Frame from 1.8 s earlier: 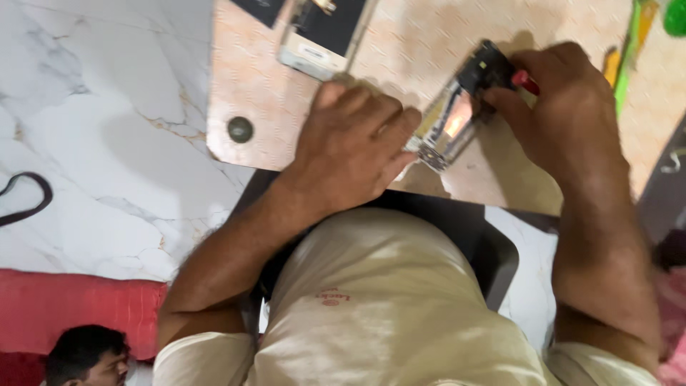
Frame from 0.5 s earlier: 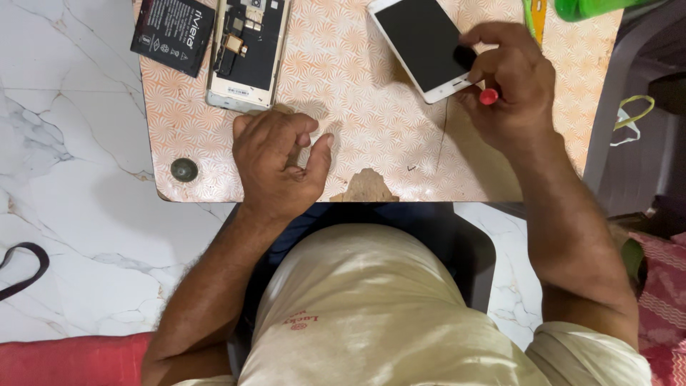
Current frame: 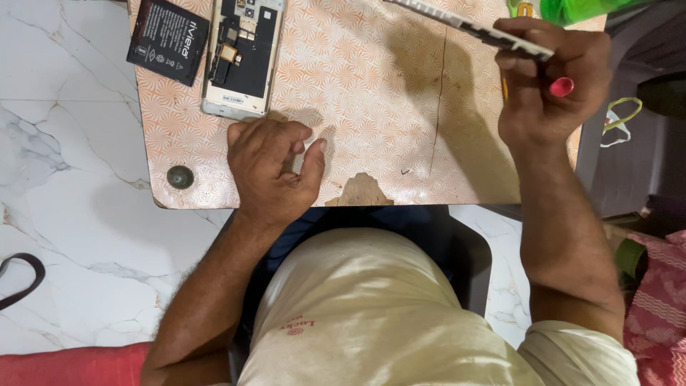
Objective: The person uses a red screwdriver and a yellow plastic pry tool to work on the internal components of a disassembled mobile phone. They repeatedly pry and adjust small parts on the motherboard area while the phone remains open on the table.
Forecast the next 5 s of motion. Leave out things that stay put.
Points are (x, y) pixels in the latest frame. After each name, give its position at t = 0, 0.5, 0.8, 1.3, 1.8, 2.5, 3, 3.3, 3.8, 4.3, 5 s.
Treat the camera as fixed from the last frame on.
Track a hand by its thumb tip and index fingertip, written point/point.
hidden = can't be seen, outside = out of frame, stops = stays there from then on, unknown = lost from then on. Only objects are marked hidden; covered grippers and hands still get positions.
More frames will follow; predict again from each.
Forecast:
disassembled white phone with exposed motherboard: (469, 28) (428, 76) (403, 103) (394, 116) (391, 119) (389, 128) (390, 121) (390, 122) (389, 123) (387, 125) (385, 129)
red screwdriver: (560, 88) (532, 46) (479, 54) (448, 55) (512, 52) (484, 83) (486, 85) (469, 90) (462, 84) (454, 83) (441, 82)
left hand: (319, 143)/(308, 138) (318, 143)/(307, 139) (319, 144)/(308, 140) (325, 144)/(314, 138) (362, 117)/(370, 78) (370, 128)/(381, 73) (370, 127)/(379, 68) (371, 128)/(380, 68) (371, 130)/(378, 68) (368, 130)/(378, 70) (364, 131)/(376, 70)
right hand: (508, 48)/(535, 47) (489, 42)/(482, 43) (438, 60)/(434, 58) (411, 78)/(415, 62) (487, 56)/(467, 69) (481, 82)/(491, 70) (482, 78)/(522, 56) (466, 90)/(520, 58) (456, 85)/(507, 50) (443, 85)/(489, 46) (440, 91)/(458, 65)

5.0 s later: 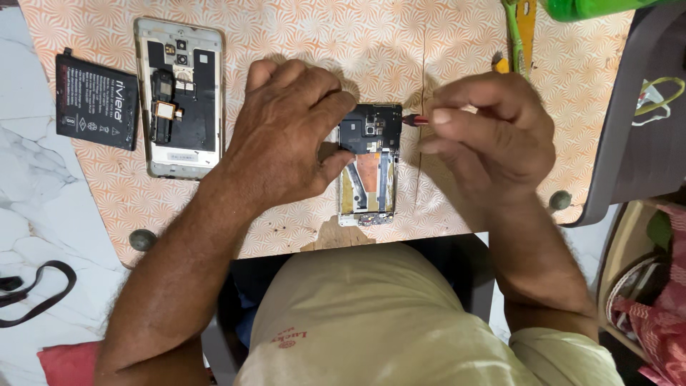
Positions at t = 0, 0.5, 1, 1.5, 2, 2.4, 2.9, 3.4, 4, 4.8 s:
red screwdriver: (427, 120) (428, 121) (423, 116) (436, 108) (482, 70) (417, 88) (442, 97) stops
yellow plastic pry tool (cutter): (501, 64) (501, 64) (501, 64) (501, 64) (501, 64) (501, 64) (509, 79) (506, 89) (413, 128) (410, 120)
left hand: (348, 164)/(353, 101) (347, 164)/(353, 101) (348, 165)/(352, 105) (346, 166)/(349, 107) (378, 133)/(397, 98) (378, 139)/(403, 91) (368, 151)/(379, 114) (366, 147)/(381, 111) (367, 144)/(380, 102) (371, 143)/(381, 105)
right hand: (422, 138)/(439, 116) (419, 136)/(440, 113) (427, 119)/(447, 104) (441, 115)/(465, 89) (501, 73)/(551, 38) (430, 107)/(440, 83) (504, 108)/(523, 92) (507, 115)/(518, 103) (428, 150)/(426, 125) (429, 142)/(422, 115)

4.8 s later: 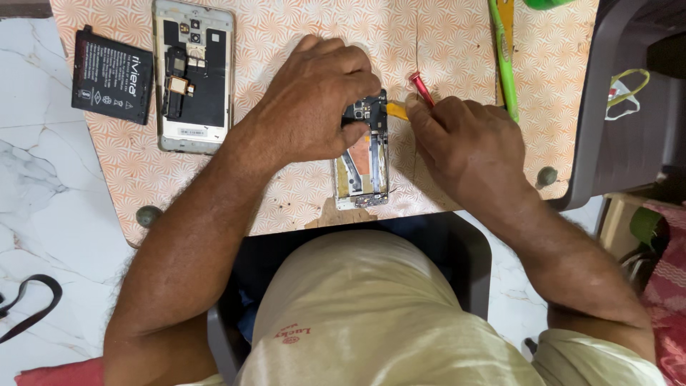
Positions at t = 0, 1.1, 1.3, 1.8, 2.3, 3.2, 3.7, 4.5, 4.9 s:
yellow plastic pry tool (cutter): (399, 109) (394, 109) (394, 109) (393, 110) (394, 109) (413, 112) (418, 88) (420, 43) (213, 103)
left hand: (364, 133)/(372, 97) (365, 129)/(373, 92) (365, 129)/(373, 93) (373, 123)/(378, 102) (376, 97)/(381, 93) (372, 104)/(383, 82) (335, 43)/(343, 28) (331, 43)/(338, 48) (349, 62)/(346, 49)
right hand: (417, 128)/(410, 101) (412, 128)/(403, 103) (410, 127)/(403, 102) (411, 127)/(404, 106) (411, 126)/(404, 103) (422, 126)/(425, 110) (410, 93)/(409, 84) (398, 64)/(413, 67) (216, 123)/(206, 108)

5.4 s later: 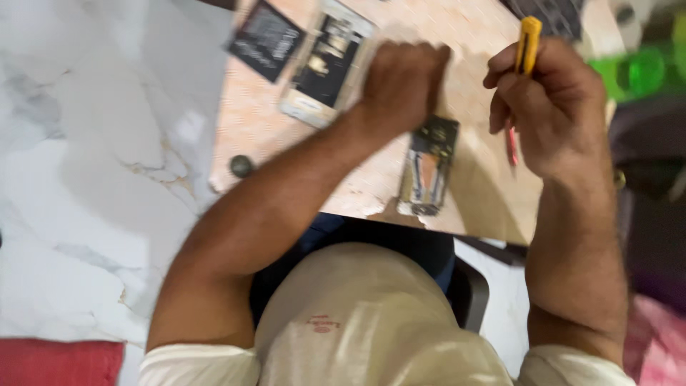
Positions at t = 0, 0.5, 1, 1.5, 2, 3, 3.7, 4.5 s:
yellow plastic pry tool (cutter): (527, 48) (587, 143) (538, 146) (539, 146) (545, 151) (513, 126) (523, 131) (456, 158)
left hand: (428, 85)/(433, 72) (420, 84)/(417, 74) (419, 86)/(417, 78) (426, 84)/(425, 75) (421, 89)/(427, 68) (419, 154)/(438, 111) (414, 160)/(433, 116) (416, 167)/(425, 122)
right hand: (503, 73)/(495, 60) (573, 162)/(573, 136) (545, 167)/(537, 154) (532, 174)/(534, 152) (555, 161)/(526, 176) (517, 144)/(520, 131) (521, 141)/(528, 137) (435, 176)/(453, 151)

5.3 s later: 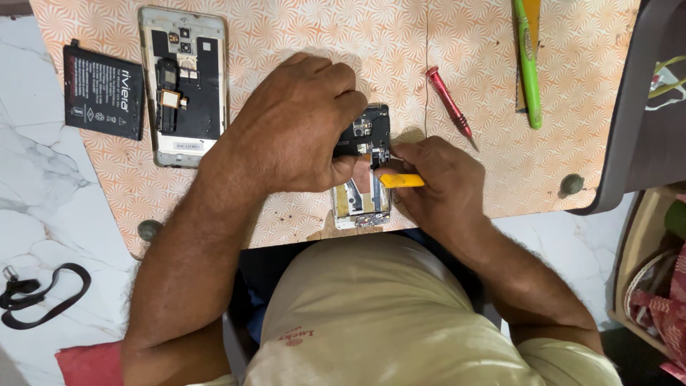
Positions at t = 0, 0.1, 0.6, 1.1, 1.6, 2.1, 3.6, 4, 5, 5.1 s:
yellow plastic pry tool (cutter): (402, 180) (403, 179) (408, 139) (405, 137) (405, 137) (410, 136) (405, 151) (406, 150) (406, 144) (405, 143)
left hand: (359, 173)/(352, 114) (359, 173)/(351, 116) (353, 172)/(368, 95) (343, 157)/(345, 96) (339, 164)/(337, 93) (344, 171)/(337, 103) (343, 166)/(350, 112) (338, 162)/(350, 108) (336, 159)/(350, 101) (337, 157)/(350, 99)
right hand: (383, 173)/(398, 149) (383, 173)/(399, 149) (381, 168)/(397, 110) (380, 165)/(396, 112) (375, 161)/(396, 108) (377, 164)/(394, 107) (378, 162)/(396, 112) (374, 161)/(396, 116) (375, 153)/(395, 116) (375, 152)/(395, 116)

